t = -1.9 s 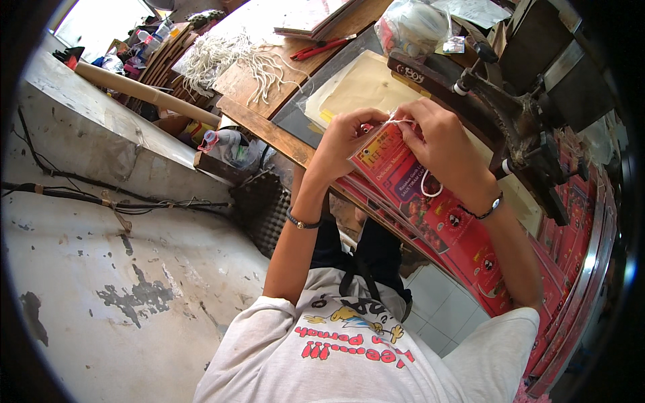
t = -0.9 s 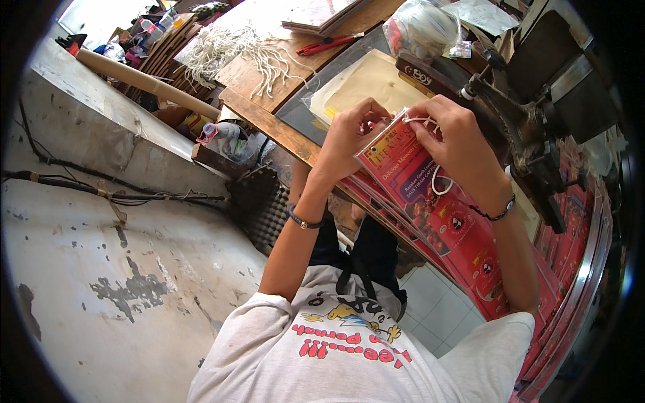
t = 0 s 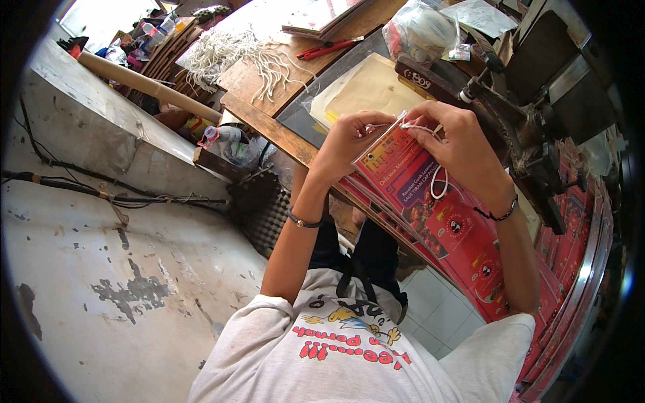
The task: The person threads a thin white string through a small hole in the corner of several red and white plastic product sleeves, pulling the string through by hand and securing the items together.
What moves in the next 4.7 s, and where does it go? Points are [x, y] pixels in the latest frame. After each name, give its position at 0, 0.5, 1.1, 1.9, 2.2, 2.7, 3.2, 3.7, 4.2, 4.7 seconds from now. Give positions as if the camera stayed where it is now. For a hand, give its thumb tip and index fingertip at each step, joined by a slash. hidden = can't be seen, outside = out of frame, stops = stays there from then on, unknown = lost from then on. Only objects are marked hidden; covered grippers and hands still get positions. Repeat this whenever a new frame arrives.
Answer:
thin white string: [417, 128] [417, 126] [408, 131] [369, 122] [374, 124] [395, 131] [367, 135] [358, 139] [365, 146] [368, 146]
left hand: [389, 131]/[394, 124] [391, 122]/[394, 122] [364, 109]/[374, 96] [285, 92]/[281, 84] [303, 119]/[296, 98] [350, 135]/[354, 127] [303, 140]/[304, 139] [353, 186]/[347, 159] [360, 173]/[360, 158] [362, 172]/[362, 155]
right hand: [414, 128]/[413, 119] [412, 131]/[412, 117] [427, 132]/[425, 122] [436, 144]/[440, 147] [438, 152]/[434, 142] [451, 151]/[441, 141] [456, 90]/[433, 75] [391, 134]/[389, 128] [390, 140]/[383, 128] [392, 146]/[389, 136]

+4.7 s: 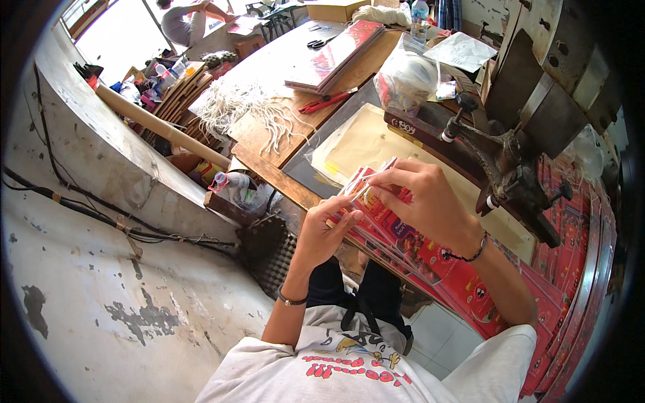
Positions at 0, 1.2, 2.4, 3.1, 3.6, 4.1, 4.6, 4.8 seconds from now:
thin white string: [361, 191] [363, 191] [362, 191] [361, 191] [362, 192] [348, 203] [351, 198] [347, 204]
left hand: [357, 215]/[357, 199] [368, 220]/[360, 197] [356, 208]/[359, 194] [355, 209]/[361, 192] [354, 207]/[353, 194] [263, 190]/[257, 178] [339, 206]/[337, 199] [326, 199]/[325, 194]
right hand: [380, 191]/[376, 182] [380, 197]/[377, 187] [375, 203]/[373, 197] [379, 207]/[370, 198] [377, 192]/[375, 178] [394, 168]/[389, 158] [372, 180]/[369, 175] [371, 181]/[369, 171]

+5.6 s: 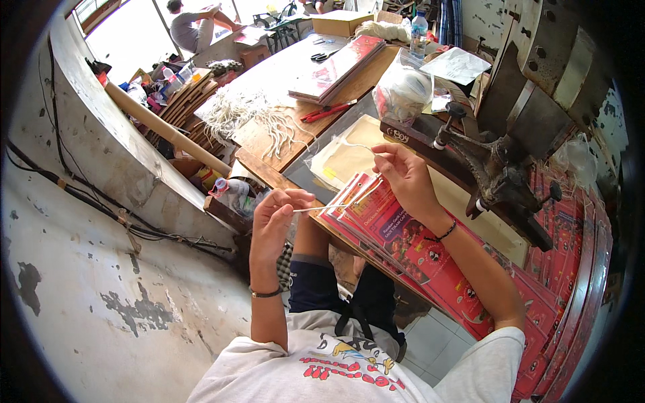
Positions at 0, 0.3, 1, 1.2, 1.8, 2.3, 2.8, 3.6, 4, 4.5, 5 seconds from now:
thin white string: [348, 203] [369, 180] [359, 178] [364, 179] [365, 194] [371, 187] stops
left hand: [294, 203]/[295, 204] [340, 172]/[342, 167] [358, 175]/[363, 174] [363, 176]/[367, 172] [362, 179]/[367, 183] [365, 180]/[369, 186] [366, 182]/[372, 187] [358, 178]/[364, 186] [359, 177]/[365, 183] [365, 180]/[363, 182] [365, 180]/[363, 181]
right hand: [377, 158]/[372, 152] [385, 144]/[376, 134] [364, 183]/[365, 181] [363, 187]/[366, 181] [366, 185]/[366, 175] [379, 167]/[377, 169] [373, 172]/[372, 173] [383, 162]/[381, 165] [375, 168]/[374, 162] [373, 174]/[371, 170] [380, 168]/[378, 165]

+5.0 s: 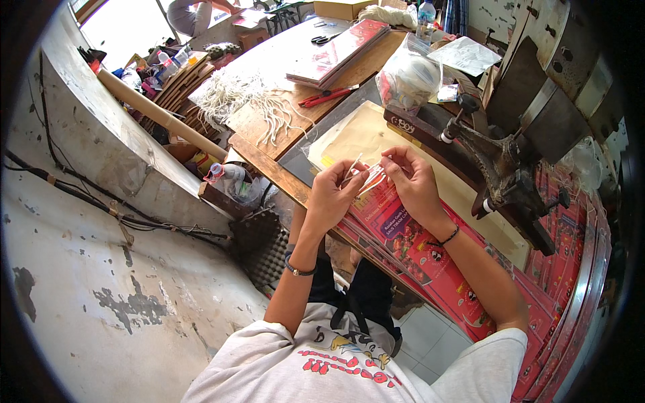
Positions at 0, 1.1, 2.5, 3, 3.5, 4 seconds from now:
thin white string: [371, 177] [367, 177] [360, 181] [374, 177] [384, 172] [386, 168]
left hand: [366, 172]/[364, 172] [358, 158]/[362, 146] [356, 180]/[357, 174] [364, 176]/[366, 169] [373, 174]/[375, 172] [381, 181]/[382, 180]
right hand: [384, 159]/[381, 156] [380, 165]/[378, 144] [369, 179]/[367, 170] [387, 161]/[389, 158] [387, 161]/[389, 158] [393, 156]/[394, 155]

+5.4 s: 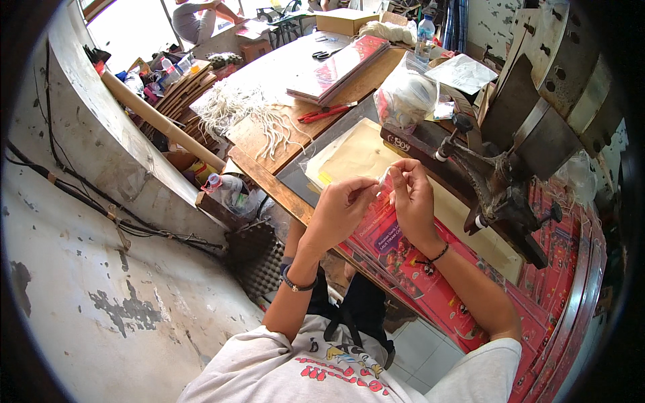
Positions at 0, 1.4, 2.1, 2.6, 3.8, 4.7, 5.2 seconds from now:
thin white string: [385, 178] [361, 192] [363, 190] [363, 188] [366, 190] [375, 189] [370, 192]
left hand: [374, 190]/[374, 185] [363, 182]/[360, 181] [363, 184]/[363, 184] [362, 183]/[364, 182] [358, 187]/[365, 182] [367, 195]/[368, 185] [363, 190]/[363, 179]
right hand: [391, 169]/[391, 171] [370, 190]/[372, 185] [372, 188]/[372, 184] [371, 189]/[368, 180] [372, 185]/[372, 182] [378, 187]/[380, 185] [376, 192]/[371, 186]

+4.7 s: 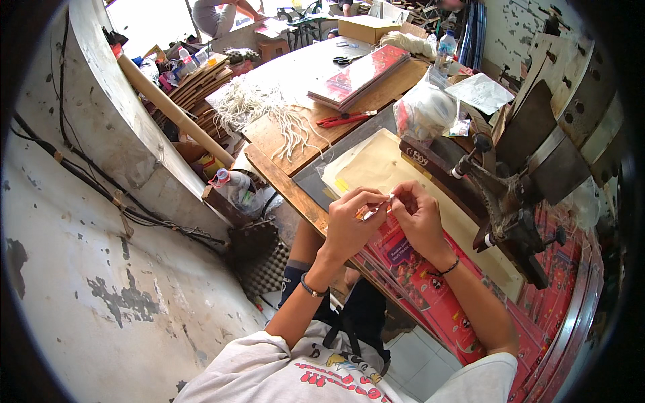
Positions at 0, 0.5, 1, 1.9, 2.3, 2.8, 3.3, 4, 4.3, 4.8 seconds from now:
thin white string: [390, 200] [385, 203] [381, 211] [380, 208] [375, 205] [376, 203] [377, 200] [377, 202] [374, 199] [370, 196]
left hand: [382, 205]/[384, 196] [379, 200]/[379, 189] [377, 204]/[382, 200] [374, 200]/[379, 197] [371, 195]/[372, 195] [369, 196]/[372, 194] [370, 194]/[376, 194] [370, 189]/[376, 191] [368, 189]/[374, 191] [363, 188]/[369, 187]
right hand: [393, 198]/[395, 196] [391, 203]/[387, 197] [384, 207]/[382, 202] [383, 203]/[384, 197] [382, 206]/[383, 198] [379, 207]/[384, 202] [382, 207]/[384, 201] [383, 206]/[384, 200] [380, 207]/[383, 201] [375, 209]/[379, 206]

